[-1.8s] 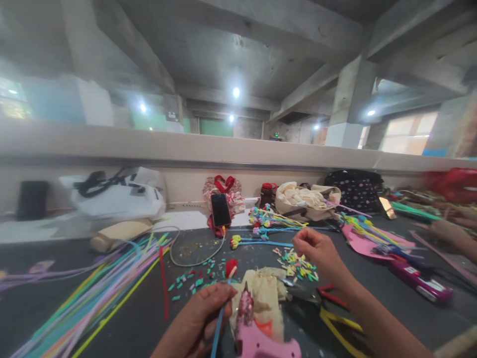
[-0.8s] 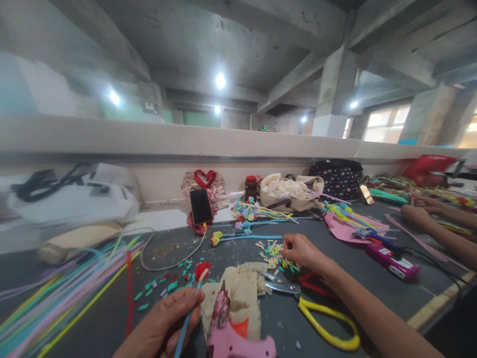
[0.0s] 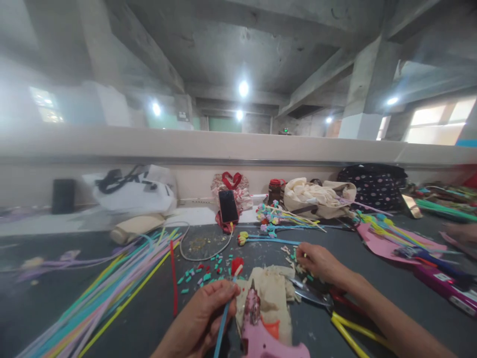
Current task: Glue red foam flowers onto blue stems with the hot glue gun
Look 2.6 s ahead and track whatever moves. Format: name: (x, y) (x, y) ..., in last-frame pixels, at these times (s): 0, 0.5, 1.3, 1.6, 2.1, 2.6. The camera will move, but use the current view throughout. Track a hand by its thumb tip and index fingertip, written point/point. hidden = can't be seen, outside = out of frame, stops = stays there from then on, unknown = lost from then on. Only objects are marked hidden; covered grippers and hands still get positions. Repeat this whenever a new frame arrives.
right hand: (302, 260)/(300, 264) (303, 257)/(300, 260) (243, 283)/(240, 288) (238, 280)/(234, 282) (238, 281)/(242, 287) (249, 296)/(250, 302)

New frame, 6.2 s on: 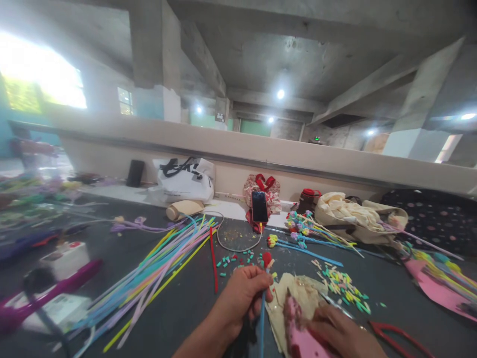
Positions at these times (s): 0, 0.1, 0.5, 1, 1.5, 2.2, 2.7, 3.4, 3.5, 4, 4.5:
blue stem with red foam flower: (263, 300) (266, 303) (275, 317) (268, 326) (265, 339) (266, 336) (272, 312) (265, 287) (265, 286) (270, 285) (279, 293)
left hand: (273, 275)/(269, 289) (279, 282)/(274, 299) (294, 305)/(286, 319) (290, 315)/(287, 325) (287, 327)/(287, 338) (284, 325)/(285, 335) (290, 291)/(288, 306) (269, 267)/(273, 277) (268, 266)/(274, 273) (276, 274)/(270, 287) (289, 287)/(278, 300)

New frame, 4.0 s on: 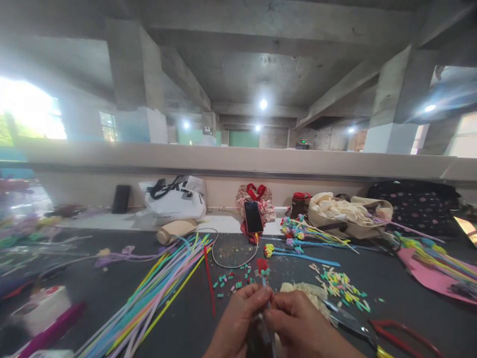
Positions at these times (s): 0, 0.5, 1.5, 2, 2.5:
blue stem with red foam flower: (266, 300) (275, 308) (275, 315) (267, 309) (259, 304)
left hand: (270, 288)/(267, 302) (284, 300)/(275, 315) (282, 305)/(276, 312) (273, 293)/(272, 305) (265, 286)/(267, 290)
right hand: (266, 318)/(274, 338) (285, 271)/(275, 264) (280, 275)/(276, 281) (291, 253)/(280, 254) (316, 290)/(313, 290)

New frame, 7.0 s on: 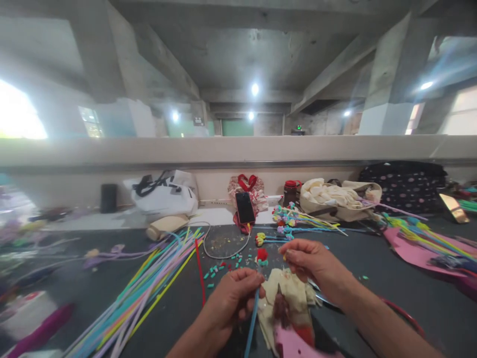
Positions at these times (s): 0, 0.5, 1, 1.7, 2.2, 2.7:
blue stem with red foam flower: (257, 296) (264, 288) (263, 296) (266, 305) (268, 308) (261, 308)
left hand: (265, 276)/(259, 289) (268, 269)/(267, 281) (269, 272)/(265, 284) (274, 279)/(268, 293) (278, 282)/(269, 292) (270, 287)/(266, 293)
right hand: (286, 257)/(281, 258) (272, 266)/(274, 269) (268, 273)/(270, 276) (274, 280)/(277, 284) (277, 284)/(278, 284) outside/(296, 340)

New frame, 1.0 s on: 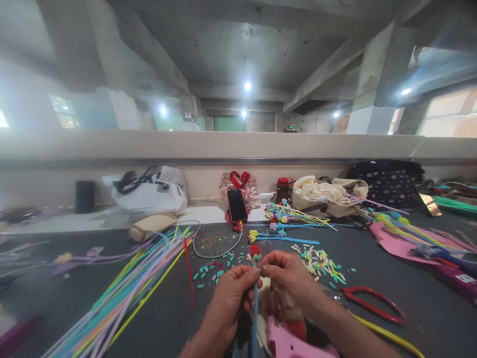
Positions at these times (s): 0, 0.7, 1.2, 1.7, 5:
blue stem with red foam flower: (256, 293) (259, 303) (261, 306) (253, 306) (239, 299)
left hand: (262, 269)/(258, 282) (267, 276)/(261, 290) (271, 279)/(261, 289) (263, 284)/(258, 290) (249, 273)/(249, 284)
right hand: (260, 270)/(262, 273) (267, 277)/(270, 281) (270, 281)/(271, 281) outside/(288, 336) unknown

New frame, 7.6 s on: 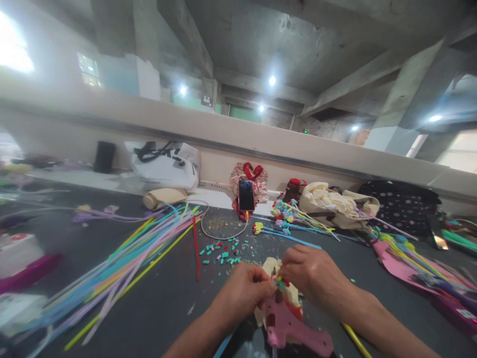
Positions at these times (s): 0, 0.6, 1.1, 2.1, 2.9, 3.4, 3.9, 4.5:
blue stem with red foam flower: (254, 309) (255, 276) (256, 263) (238, 259) (229, 259) (222, 264) (214, 250) (236, 262)
left hand: (272, 290)/(271, 301) (266, 256)/(266, 264) (259, 249)/(264, 257) (244, 244)/(241, 260) (237, 240)/(234, 257) (228, 230)/(227, 238) (223, 231)/(218, 237) (247, 238)/(242, 246)
right hand: (285, 271)/(286, 281) (292, 273)/(282, 263) (258, 273)/(257, 291) (259, 259)/(256, 260) (266, 245)/(255, 232) (282, 225)/(280, 232) (291, 224)/(294, 230) (337, 249)/(329, 249)

